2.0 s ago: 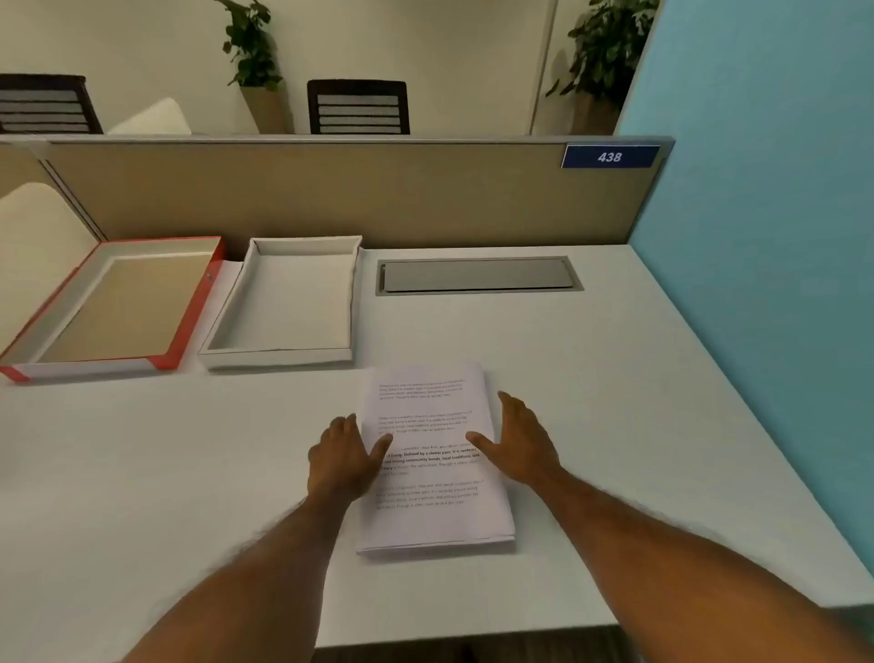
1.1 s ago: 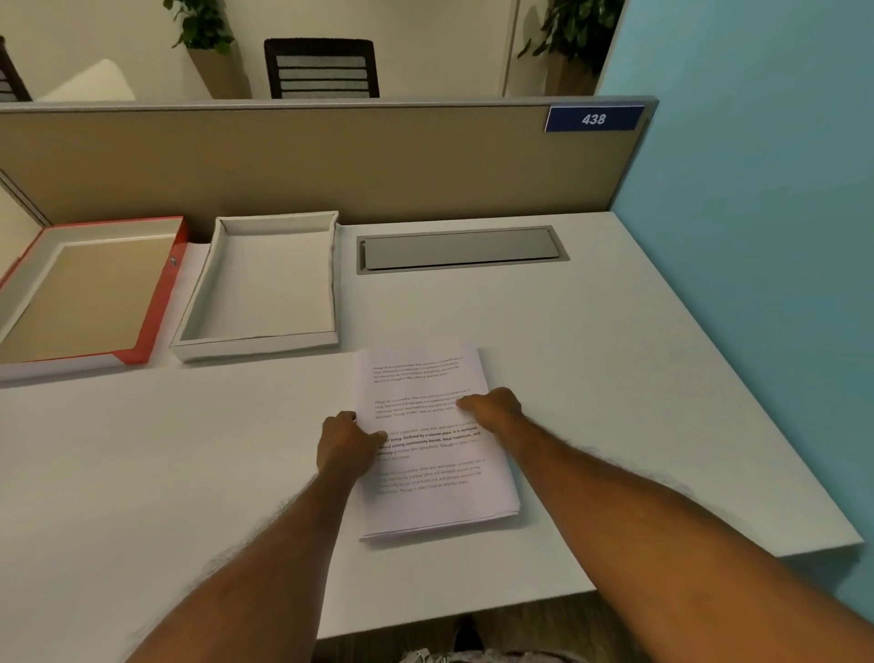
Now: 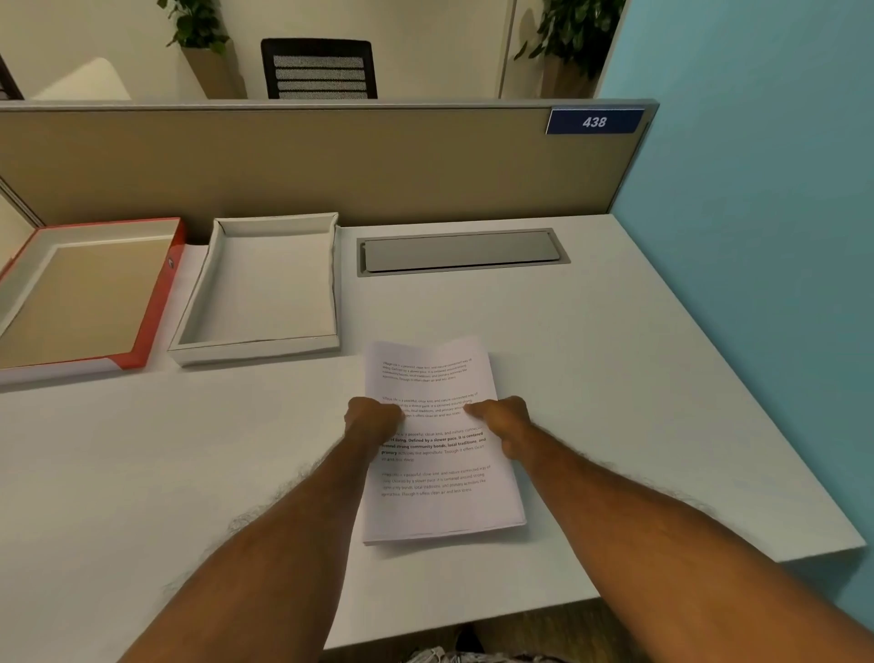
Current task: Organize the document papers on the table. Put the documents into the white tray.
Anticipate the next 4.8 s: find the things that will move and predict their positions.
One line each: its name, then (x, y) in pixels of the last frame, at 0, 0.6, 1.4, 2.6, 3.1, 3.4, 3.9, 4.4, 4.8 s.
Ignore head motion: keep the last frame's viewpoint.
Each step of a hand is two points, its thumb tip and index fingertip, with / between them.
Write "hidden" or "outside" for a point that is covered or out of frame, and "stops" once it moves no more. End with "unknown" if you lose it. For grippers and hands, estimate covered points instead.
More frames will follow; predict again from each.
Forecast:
stack of printed papers: (437, 433) (432, 415) (432, 370) (437, 368) (433, 369) (430, 344) (417, 352) (355, 364) (281, 306)
left hand: (399, 419)/(373, 416) (389, 389)/(371, 385) (384, 347)/(356, 330) (350, 339)/(352, 337) (352, 374)/(357, 362) (353, 352)/(360, 358) (337, 316)/(362, 349) (269, 342)/(297, 353) (195, 275)/(219, 294)
right hand: (463, 413)/(474, 415) (472, 390)/(486, 385) (481, 342)/(499, 323) (521, 324)/(508, 329) (505, 352)/(499, 352) (501, 333)/(493, 339) (478, 303)/(471, 332) (423, 320)/(407, 336) (346, 262)/(334, 286)

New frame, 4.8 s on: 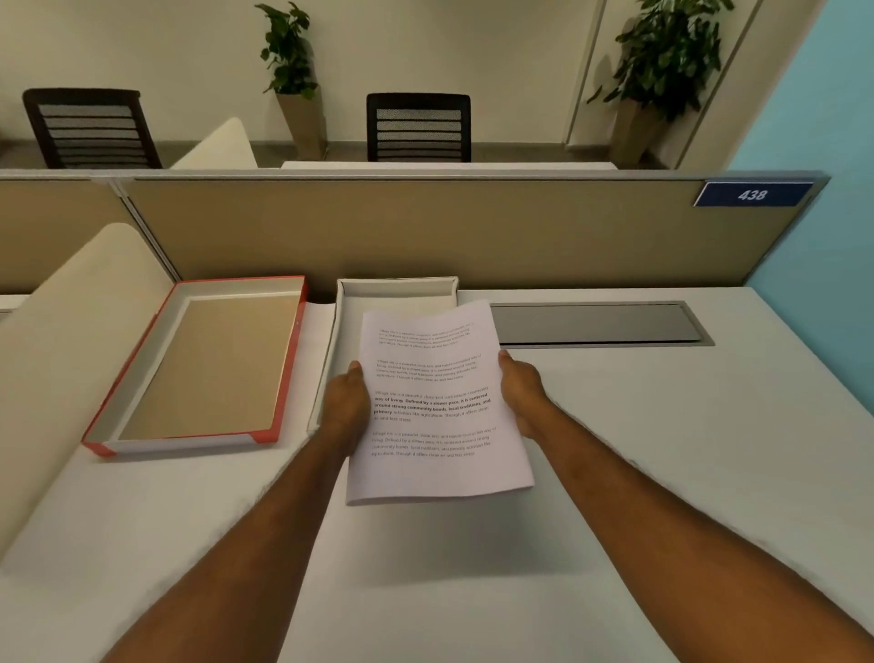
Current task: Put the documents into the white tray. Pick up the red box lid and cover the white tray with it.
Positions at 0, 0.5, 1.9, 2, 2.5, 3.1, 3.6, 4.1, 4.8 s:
stack of printed papers: (434, 398) (398, 351) stops
red box lid: (212, 362) (212, 362) (212, 362) (212, 362) (212, 362) (212, 362) (213, 359) (202, 350) (264, 311)
left hand: (352, 361)/(374, 383) (339, 317)/(352, 339) (391, 361)/(359, 334) (389, 370)/(360, 338) (315, 422)/(292, 391) (181, 428)/(120, 424) (166, 425)/(95, 439) (154, 396)/(69, 399) (261, 367)/(188, 334)
right hand: (504, 354)/(485, 376) (451, 317)/(441, 334) (402, 368)/(429, 334) (401, 374)/(427, 339) (348, 426)/(375, 376) (237, 436)/(270, 379) (228, 427)/(272, 390) (234, 414)/(265, 383) (212, 285)/(250, 305)

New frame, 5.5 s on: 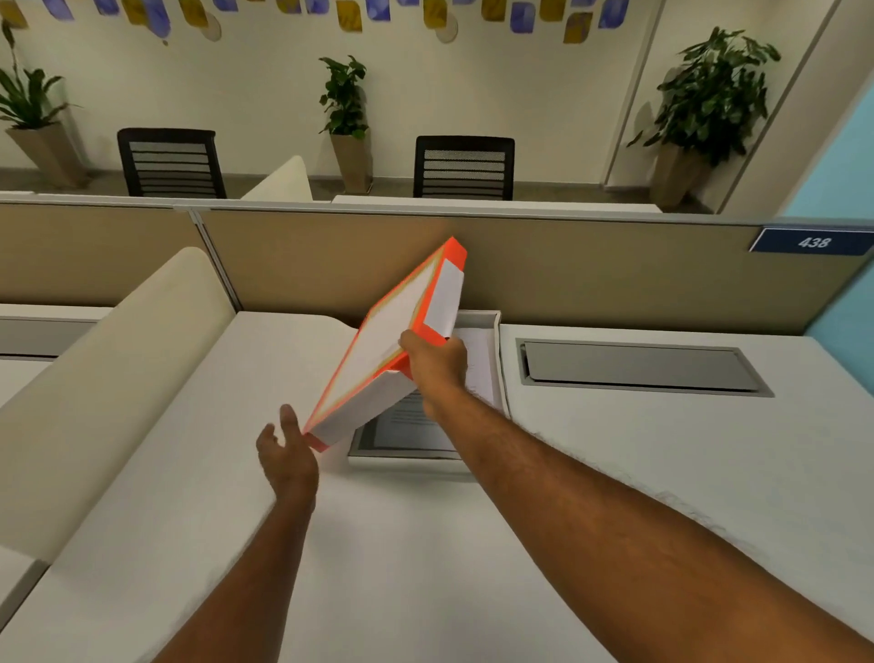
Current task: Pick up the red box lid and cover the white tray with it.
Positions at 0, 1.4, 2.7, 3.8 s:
red box lid: (388, 340) (436, 356) (438, 377) (441, 380)
left hand: (291, 411)/(285, 425) (340, 397)/(338, 401) (393, 420)/(364, 401) (423, 404)/(402, 380)
right hand: (404, 335)/(432, 335) (511, 387)/(508, 381) (489, 417)/(503, 392) (473, 374)/(486, 352)

